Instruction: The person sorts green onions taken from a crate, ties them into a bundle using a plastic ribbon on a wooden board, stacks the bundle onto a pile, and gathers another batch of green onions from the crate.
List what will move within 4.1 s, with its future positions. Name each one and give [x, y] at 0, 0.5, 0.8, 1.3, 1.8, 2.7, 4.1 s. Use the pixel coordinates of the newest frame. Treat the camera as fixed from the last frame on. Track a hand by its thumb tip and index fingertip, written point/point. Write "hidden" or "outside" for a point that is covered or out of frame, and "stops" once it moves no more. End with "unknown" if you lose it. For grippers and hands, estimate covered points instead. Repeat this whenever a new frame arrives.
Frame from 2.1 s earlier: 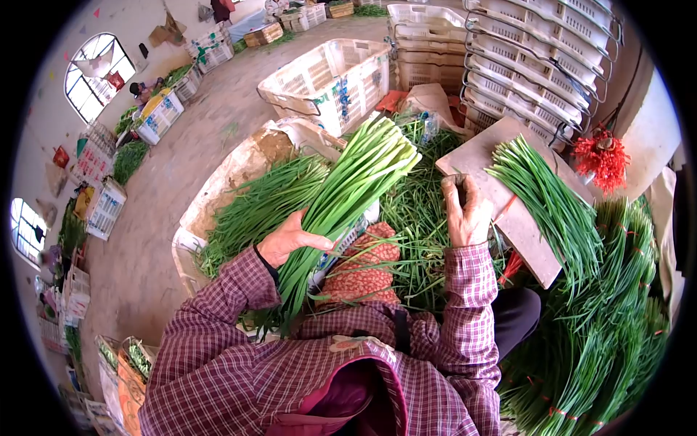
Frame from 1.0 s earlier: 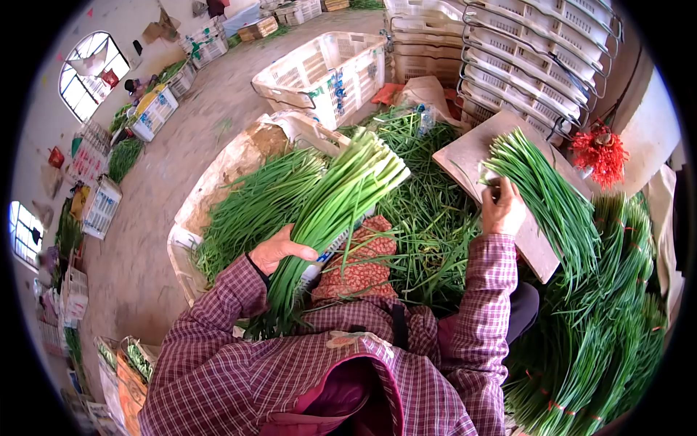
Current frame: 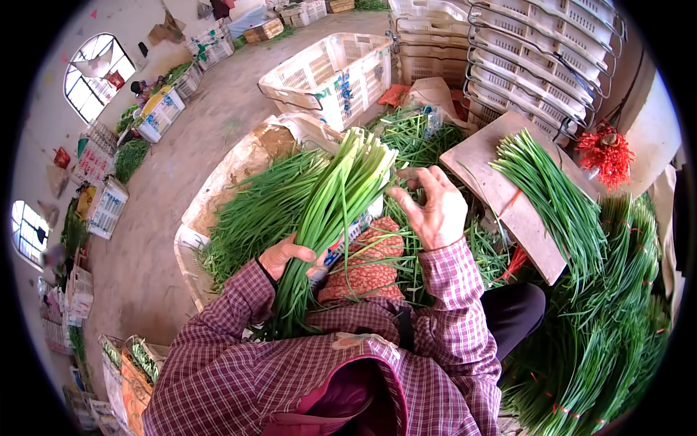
bunch of green onions: [330, 213] [324, 212] [335, 220] [350, 195] [421, 248] [428, 254] [452, 314]
left hand: [310, 257]/[329, 239] [305, 260]/[322, 242] [315, 272]/[334, 236] [345, 240]/[359, 211] [397, 289]/[412, 254] [429, 189]/[420, 166] [471, 259]/[484, 224]
right hand: [396, 189]/[407, 177] [449, 189]/[450, 181] [394, 179]/[400, 163] [431, 172]/[443, 144] [454, 188]/[431, 182] [435, 196]/[440, 168] [474, 247]/[463, 212]

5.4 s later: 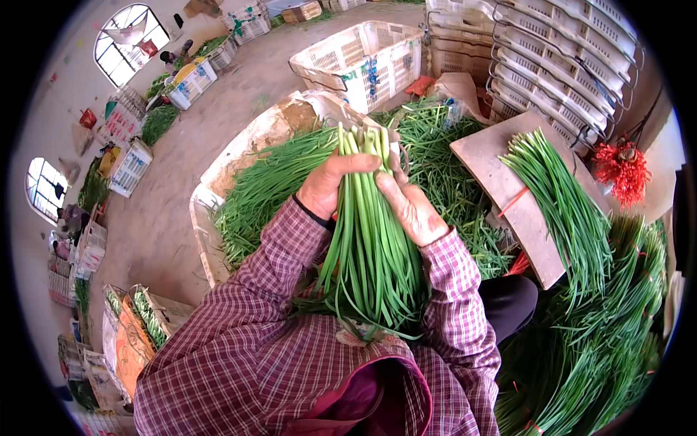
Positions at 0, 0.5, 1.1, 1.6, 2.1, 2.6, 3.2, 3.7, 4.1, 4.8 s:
bunch of green onions: [368, 223] [335, 132] [307, 111] [304, 81] [323, 76] [303, 36] [360, 226] [351, 223] [357, 225] [344, 214]
left hand: [374, 163]/[397, 139] [251, 41]/[268, 40] [227, 22]/[235, 9] outside outside [409, 68]/[415, 47] [407, 312]/[403, 306] [412, 300]/[421, 293] [401, 304]/[401, 298] [403, 286]/[414, 288]
right hand: [379, 179]/[385, 152] [452, 213]/[449, 208] [472, 181]/[471, 177] [372, 105]/[380, 96] [360, 62]/[376, 54] [512, 148]/[516, 151] [439, 238]/[443, 237] [370, 227]/[378, 226] [467, 244]/[463, 242] [347, 227]/[348, 220]

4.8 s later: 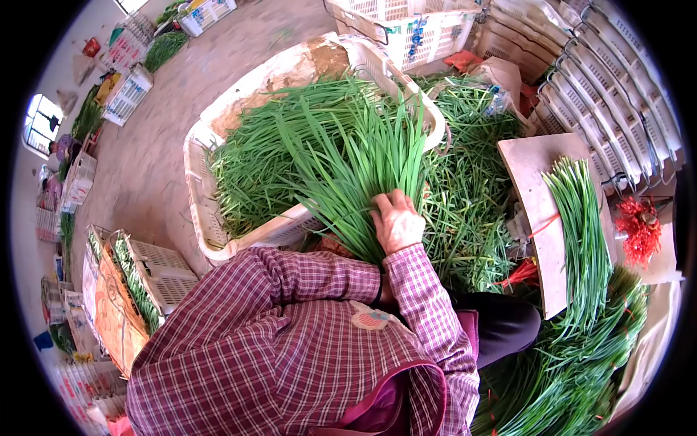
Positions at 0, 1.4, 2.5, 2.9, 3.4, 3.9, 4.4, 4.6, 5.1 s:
bunch of green onions: [365, 185] [641, 246] [572, 219] [578, 232] [571, 233] [564, 245] [568, 257] stops
red plastic ribbon: [544, 226] [544, 226] [544, 226] [544, 226] [544, 226] [544, 226] [550, 236] [577, 220] [572, 218]

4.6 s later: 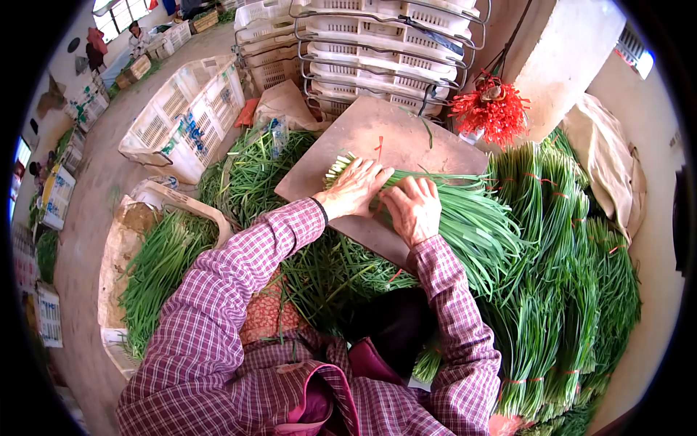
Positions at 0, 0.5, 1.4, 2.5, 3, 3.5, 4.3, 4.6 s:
left hand: [371, 207]/[390, 169] [391, 154]/[385, 137] [399, 160]/[393, 159] [387, 164]/[391, 164] [388, 168]/[390, 168] stops
right hand: [385, 199]/[387, 195] [389, 183]/[397, 179] [389, 187]/[396, 182] [391, 176]/[399, 178] stops

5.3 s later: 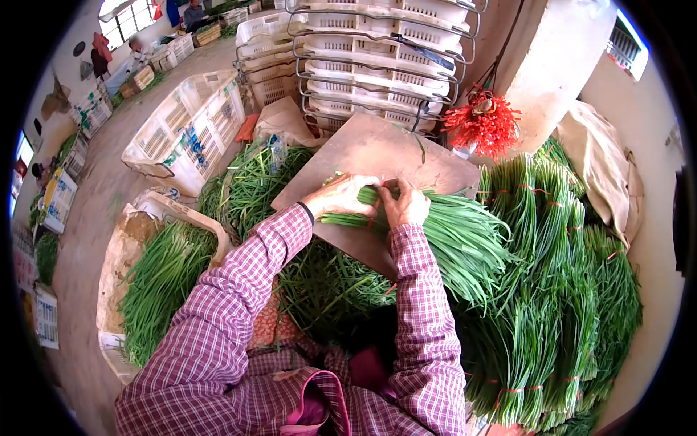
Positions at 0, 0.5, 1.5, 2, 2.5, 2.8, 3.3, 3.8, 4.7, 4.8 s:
bunch of green onions: [427, 221] [425, 223] [425, 235] [422, 232] [422, 229] [420, 228] [417, 197] [331, 200] [400, 127] [417, 114]
red plastic ribbon: [376, 213] [373, 217] [372, 201] [381, 190] [381, 207] [380, 179] [420, 210] [317, 312] [405, 193] [402, 193]
left hand: [370, 213]/[378, 184] [373, 215]/[380, 187] [368, 228]/[371, 197] [381, 193]/[379, 191] [379, 197]/[379, 192] [376, 204]/[378, 195] [331, 258]/[366, 279] [283, 171]/[313, 168] [395, 218]/[390, 163] [410, 197]/[407, 135]
right hand: [378, 191]/[388, 189] [379, 187]/[385, 188] [378, 170]/[378, 171] [395, 166]/[394, 168] [384, 188]/[391, 188] [379, 184]/[385, 185] [443, 186]/[440, 190] [345, 295]/[341, 297] [417, 196]/[414, 193] [436, 180]/[431, 180]

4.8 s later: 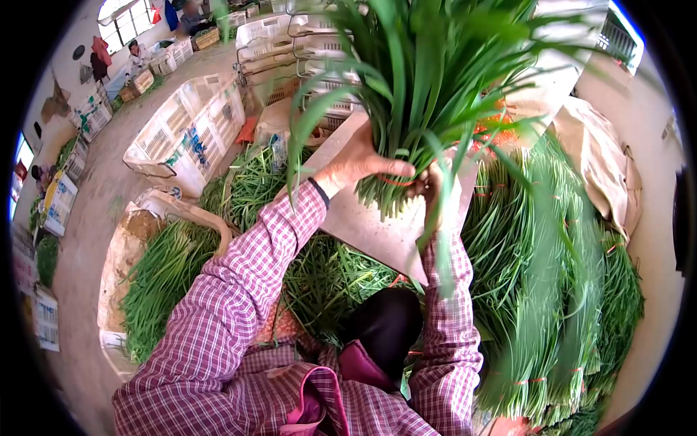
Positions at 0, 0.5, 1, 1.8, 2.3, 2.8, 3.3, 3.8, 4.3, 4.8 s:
bunch of green onions: [414, 109] [452, 140] [443, 225] [435, 227] [445, 231] [443, 227] [433, 232] [376, 204] [272, 223] [277, 241]
red plastic ribbon: [401, 182] [407, 189] [414, 203] [400, 214] [399, 208] [400, 213] [397, 231] [333, 239] [269, 286] [249, 316]
left hand: [409, 182]/[405, 126] [456, 161]/[451, 122] [377, 253]/[390, 190] [377, 221]/[389, 191] [381, 241]/[395, 197] [387, 231]/[385, 210] [383, 232]/[389, 205] [353, 263]/[361, 249] [267, 264]/[278, 241] [251, 291]/[268, 258]
right hand: [433, 168]/[428, 169] [435, 193]/[430, 193] [413, 201]/[411, 205] [418, 182]/[415, 186] [403, 169]/[401, 172] [403, 185]/[401, 189] [372, 250]/[376, 248] [373, 267]/[381, 246] [269, 274]/[307, 243] [375, 195]/[396, 180]

